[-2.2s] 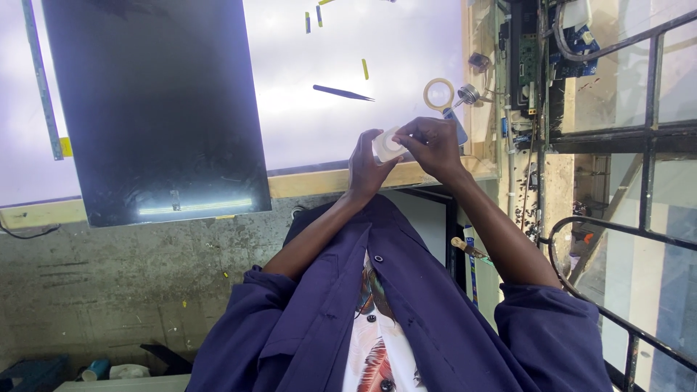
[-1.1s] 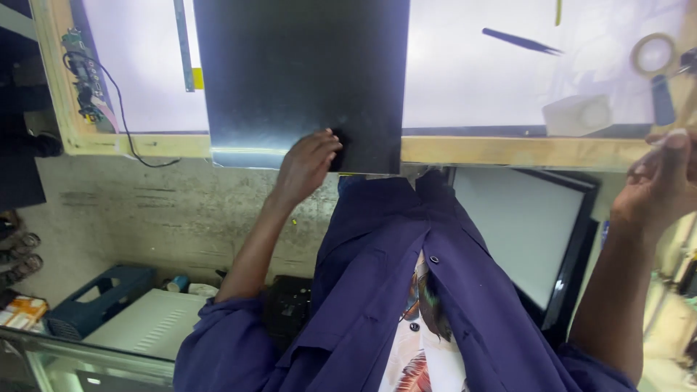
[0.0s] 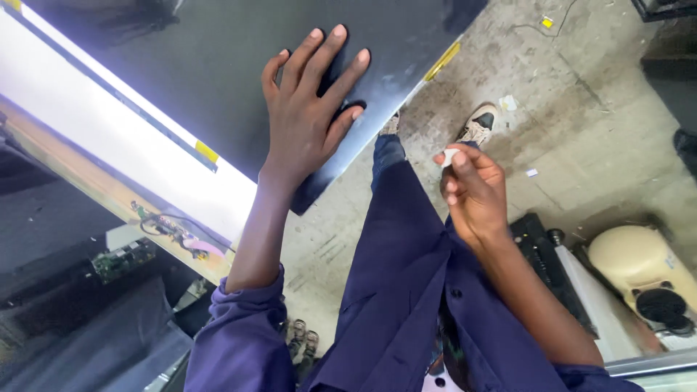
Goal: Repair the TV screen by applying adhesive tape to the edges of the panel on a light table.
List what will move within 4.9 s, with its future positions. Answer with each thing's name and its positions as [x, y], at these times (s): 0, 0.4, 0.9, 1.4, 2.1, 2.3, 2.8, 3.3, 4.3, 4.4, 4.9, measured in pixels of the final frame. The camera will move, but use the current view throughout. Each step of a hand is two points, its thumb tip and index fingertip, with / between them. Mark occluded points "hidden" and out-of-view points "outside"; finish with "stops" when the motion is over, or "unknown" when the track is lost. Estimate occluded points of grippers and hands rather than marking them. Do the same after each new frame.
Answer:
small white cotton wad: [450, 157] [364, 172] [339, 192] [335, 195] [335, 195] [331, 197] [344, 179] [330, 191] stops
left hand: [362, 106]/[368, 53] [359, 134]/[362, 65] unknown
right hand: [458, 153]/[451, 148] [370, 172]/[370, 166] [344, 195]/[345, 189] [340, 198]/[342, 195] [335, 197]/[337, 195] [330, 198]/[334, 199] [341, 183]/[342, 189] [333, 189]/[335, 196] [335, 198]/[337, 194] [332, 198]/[337, 195] [330, 191]/[336, 195]

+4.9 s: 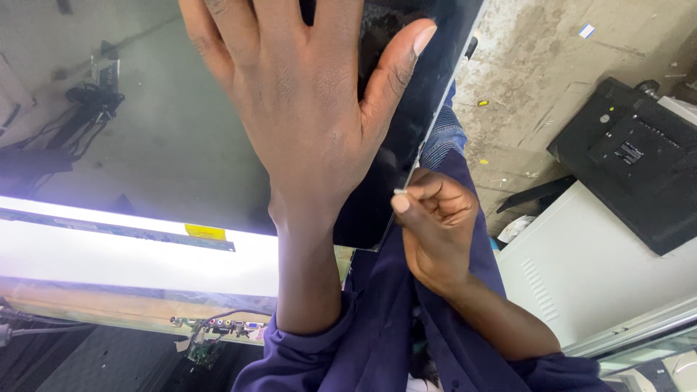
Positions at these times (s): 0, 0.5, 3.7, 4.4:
small white cotton wad: [400, 192] [414, 152] [405, 170] [401, 175]
left hand: [425, 28]/outside [422, 26]/outside [444, 28]/outside [443, 31]/outside
right hand: [398, 194]/[409, 196] [412, 169]/[419, 172] [406, 177]/[413, 184] [400, 178]/[414, 187]

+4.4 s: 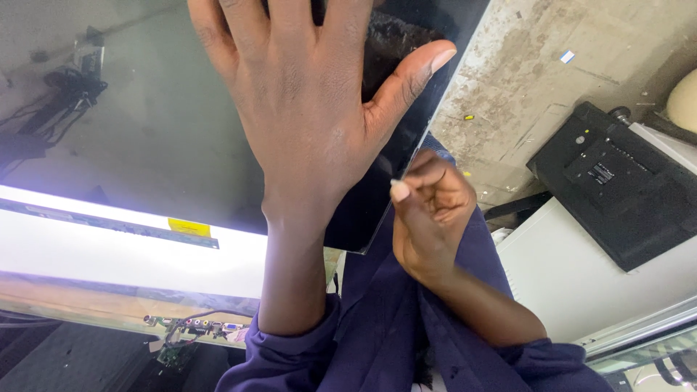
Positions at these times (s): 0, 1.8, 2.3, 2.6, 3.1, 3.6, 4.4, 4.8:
small white cotton wad: [395, 182] [393, 185] [384, 210] [383, 206] [413, 146] [405, 162] [409, 183] [404, 187]
right hand: [395, 185]/[408, 194] [393, 192]/[405, 200] [387, 203]/[398, 210] [388, 202]/[397, 212] [414, 157]/[420, 167] [410, 163]/[416, 168] [414, 188]/[417, 180] [411, 198]/[407, 183]

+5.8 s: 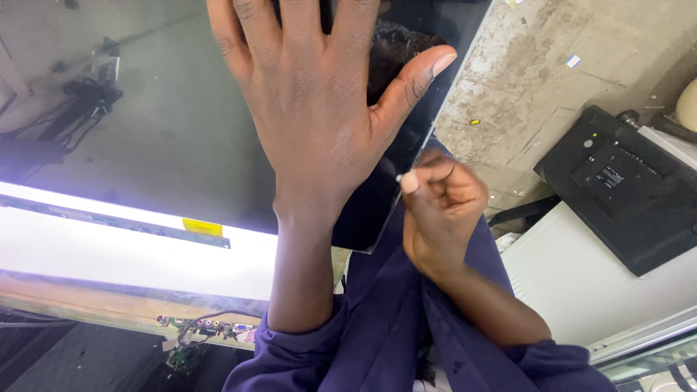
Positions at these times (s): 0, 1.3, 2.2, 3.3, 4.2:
small white cotton wad: [401, 177] [417, 171] [406, 179] [414, 163] [519, 173]
right hand: [403, 178]/[412, 188] [415, 180]/[428, 178] [409, 189]/[411, 172] [405, 178]/[414, 181] [509, 172]/[512, 171]

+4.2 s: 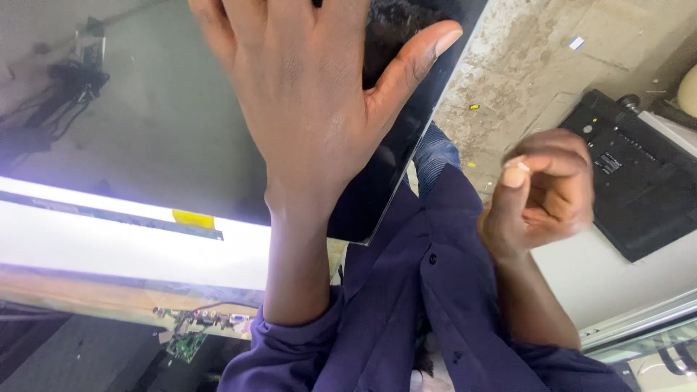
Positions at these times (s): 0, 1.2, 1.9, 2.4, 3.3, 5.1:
small white cotton wad: [521, 166] [406, 175] [397, 189] [393, 195] [411, 156] [409, 152]
right hand: [510, 164]/[514, 164] [402, 182]/[409, 180] [389, 192]/[404, 192] [386, 201]/[399, 199] [403, 164]/[413, 168] [400, 163]/[413, 174]

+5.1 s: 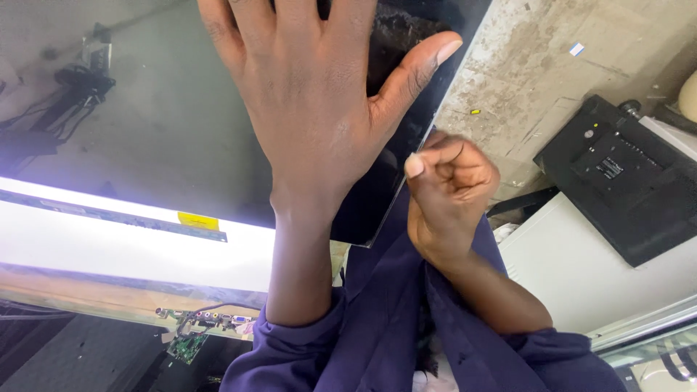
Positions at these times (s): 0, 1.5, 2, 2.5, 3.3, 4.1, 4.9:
small white cotton wad: [413, 156] [408, 167] [392, 202] [417, 155] [401, 176] [415, 157] [407, 174]
right hand: [404, 166]/[417, 178] [400, 167]/[415, 184] [386, 204]/[394, 211] [413, 157]/[419, 171] [395, 176]/[407, 189] [408, 163]/[417, 174] [402, 177]/[413, 192]

